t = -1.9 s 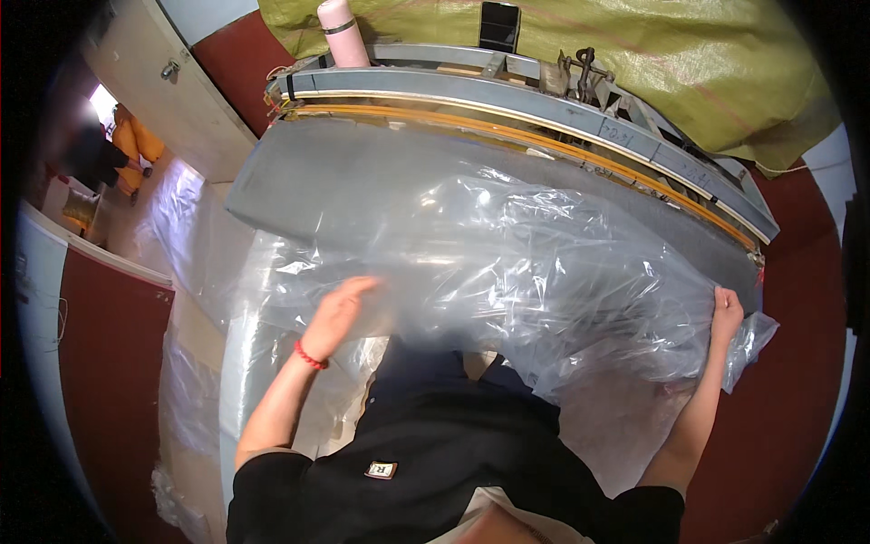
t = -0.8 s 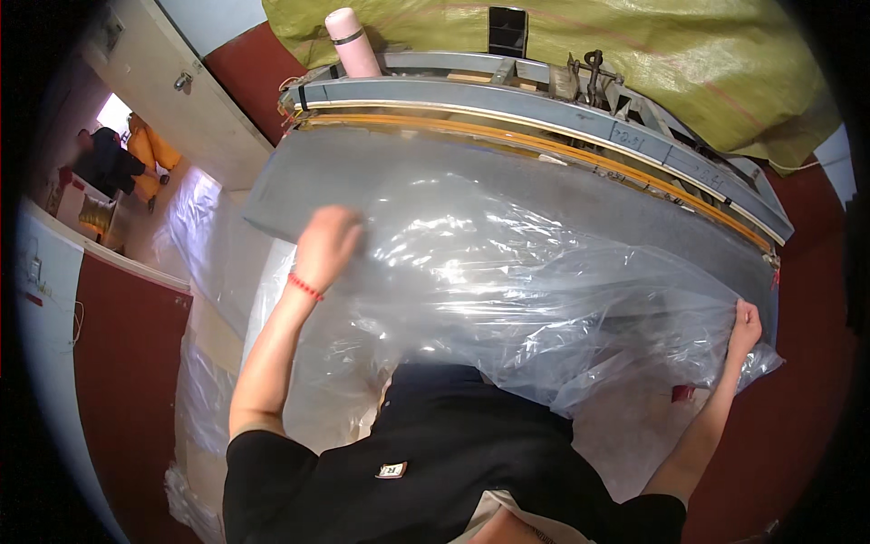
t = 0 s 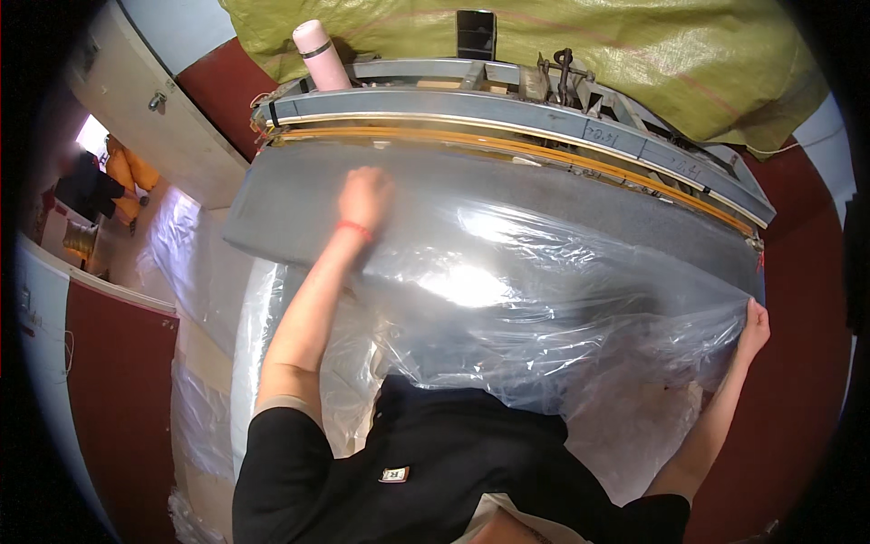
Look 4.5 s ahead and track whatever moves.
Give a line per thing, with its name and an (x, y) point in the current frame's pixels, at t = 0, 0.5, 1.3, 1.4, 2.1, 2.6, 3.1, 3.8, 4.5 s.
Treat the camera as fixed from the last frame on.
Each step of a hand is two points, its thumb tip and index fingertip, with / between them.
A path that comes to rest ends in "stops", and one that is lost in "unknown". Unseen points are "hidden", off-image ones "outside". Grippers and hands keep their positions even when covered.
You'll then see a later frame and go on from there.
large clear plastic sheet: (517, 299) (521, 256) (520, 265) (511, 279) (487, 316) (350, 287) (416, 259) (469, 249) (243, 340)
left hand: (387, 182)/(380, 171) (343, 130)/(345, 136) (347, 158)/(358, 164) (374, 168)/(379, 171) (442, 330)/(446, 306) (129, 243)/(123, 250) (270, 184)/(255, 170) (241, 288)/(239, 282) (184, 333)/(181, 334)
right hand: (753, 300)/(750, 303) (710, 207)/(708, 214) (732, 258)/(724, 274) (739, 304)/(733, 317) (494, 157)/(491, 162) (709, 194)/(704, 196) (745, 263)/(747, 274) (758, 225)/(765, 230) (339, 265)/(319, 235)

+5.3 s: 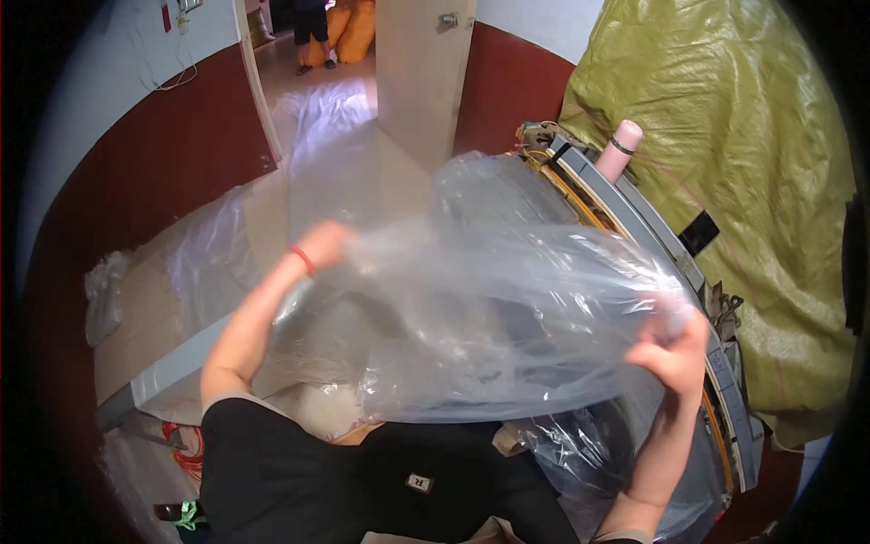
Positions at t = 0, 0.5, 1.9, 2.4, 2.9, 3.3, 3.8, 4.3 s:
large clear plastic sheet: (489, 320) (468, 265) (605, 427) (621, 436) (625, 449) (620, 448) (564, 409) (518, 398)
left hand: (338, 249)/(344, 243) (261, 368)/(267, 336) (653, 377)/(659, 369) (655, 414)/(653, 412) (629, 398)/(624, 396) (613, 383)/(610, 380) (534, 266)/(529, 266) (551, 274)/(555, 257)
right hand: (653, 326)/(654, 300) (659, 336)/(657, 320) (640, 417)/(661, 411) (688, 426)/(683, 424) (697, 501)/(699, 503) (696, 502)/(697, 506) (700, 507)/(699, 511) (714, 529)/(712, 529)

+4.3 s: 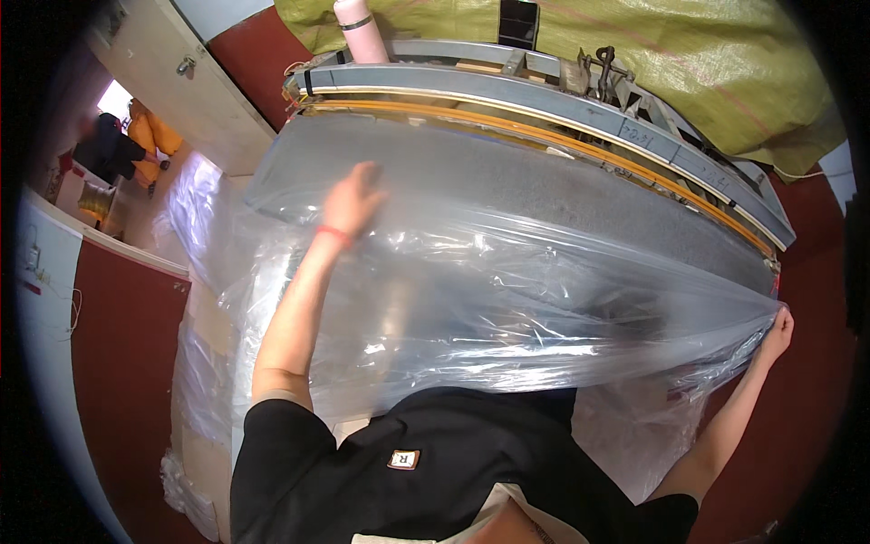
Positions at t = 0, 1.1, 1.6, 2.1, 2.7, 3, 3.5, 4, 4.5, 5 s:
large clear plastic sheet: (489, 299) (559, 249) (540, 255) (476, 257) (491, 297) (479, 299) (475, 300) (480, 290) (486, 290) (535, 257)
left hand: (383, 192)/(375, 174) (364, 103)/(360, 111) (377, 104)/(378, 106) (327, 141)/(317, 137) (370, 201)/(355, 169) (334, 190)/(334, 176) (346, 257)/(338, 247) (343, 170)/(341, 169) (359, 166)/(350, 164) (350, 101)/(353, 110)
right hand: (783, 309)/(780, 308) (756, 241)/(757, 247) (760, 246)/(762, 249) (591, 199)/(598, 205) (745, 296)/(747, 303) (749, 296)/(749, 303) (747, 295)/(748, 302) (748, 296)/(749, 303) (756, 299)/(754, 304) (752, 239)/(748, 244)

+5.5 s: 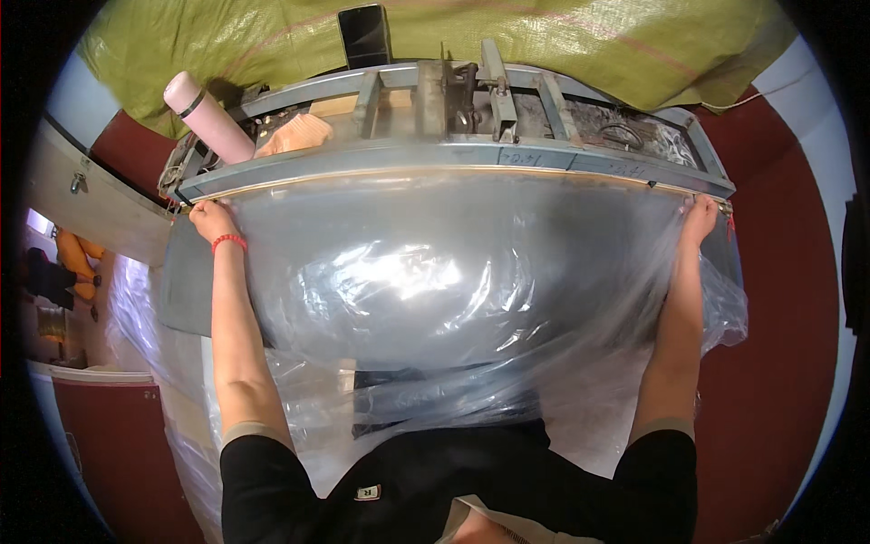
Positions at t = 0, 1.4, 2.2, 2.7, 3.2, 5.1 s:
large clear plastic sheet: (455, 292) (349, 387) (362, 394) (348, 405) (348, 415) (526, 325)
left hand: (207, 200)/(212, 199) (160, 385)/(157, 376) (298, 359)/(291, 343) (303, 343)/(294, 350) (300, 352)/(293, 361) (286, 176)/(293, 175)
right hand: (697, 193)/(695, 194) (442, 269)/(430, 239) (352, 322)/(371, 325) (325, 360)/(329, 349) (319, 360)/(309, 344) (719, 254)/(715, 257)

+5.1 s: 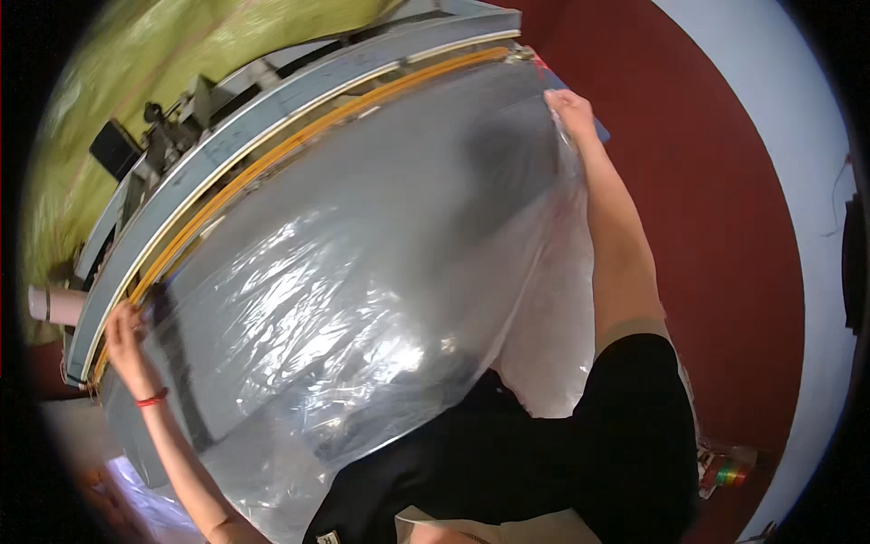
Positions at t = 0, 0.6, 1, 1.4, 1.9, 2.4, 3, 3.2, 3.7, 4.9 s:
large clear plastic sheet: (367, 292) (408, 259) (405, 269) (394, 335) (299, 403) (336, 328) (338, 334) (312, 380) (258, 424) (295, 360)
left hand: (123, 309)/(129, 303) (588, 228)/(586, 202) (547, 220)/(556, 223) (324, 462)/(374, 416) outside/(195, 542) (251, 466)/(231, 453) (242, 484)/(207, 461) (220, 485)/(209, 474) unknown
right hand: (549, 95)/(548, 101) (550, 87)/(552, 99) (550, 85)/(552, 100) (560, 88)/(561, 94) (549, 82)/(555, 87) (553, 80)/(559, 83) (555, 81)/(561, 86) (553, 81)/(557, 83) (554, 83)/(558, 88) (557, 83)/(562, 90)

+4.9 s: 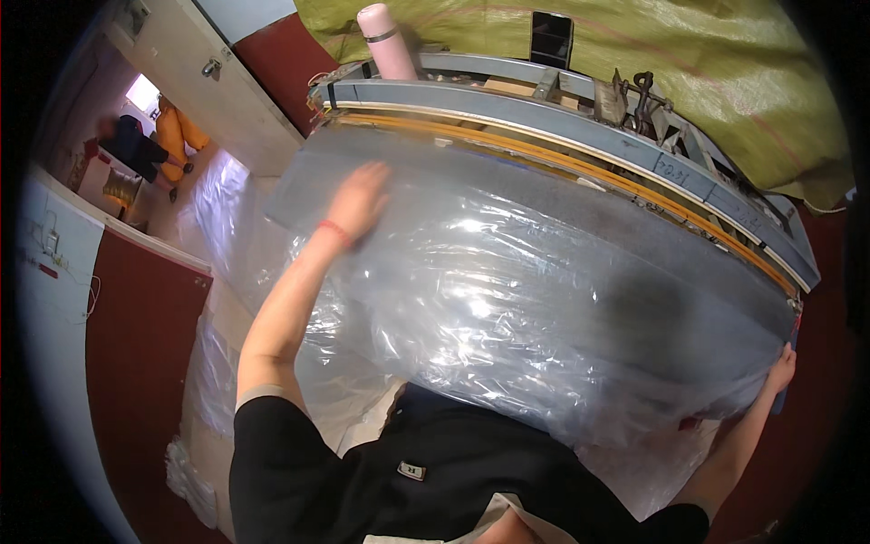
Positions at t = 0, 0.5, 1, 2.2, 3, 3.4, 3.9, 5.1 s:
large clear plastic sheet: (510, 306) (514, 306) (525, 317) (480, 298) (472, 296) (475, 294) (477, 293) (597, 288)
left hand: (386, 194)/(387, 170) (402, 166)/(398, 165) (412, 178)/(406, 162) (420, 178)/(414, 177) (418, 177)/(415, 176) (419, 176)/(415, 174) (418, 178)/(414, 174) (370, 116)/(375, 121)
right hand: (790, 344)/(786, 352) (792, 349)/(787, 354) (804, 383)/(801, 379) (806, 381)/(803, 374) (805, 385)/(801, 376) (804, 388)/(800, 378) (801, 369)/(798, 366) (796, 296)/(794, 298)

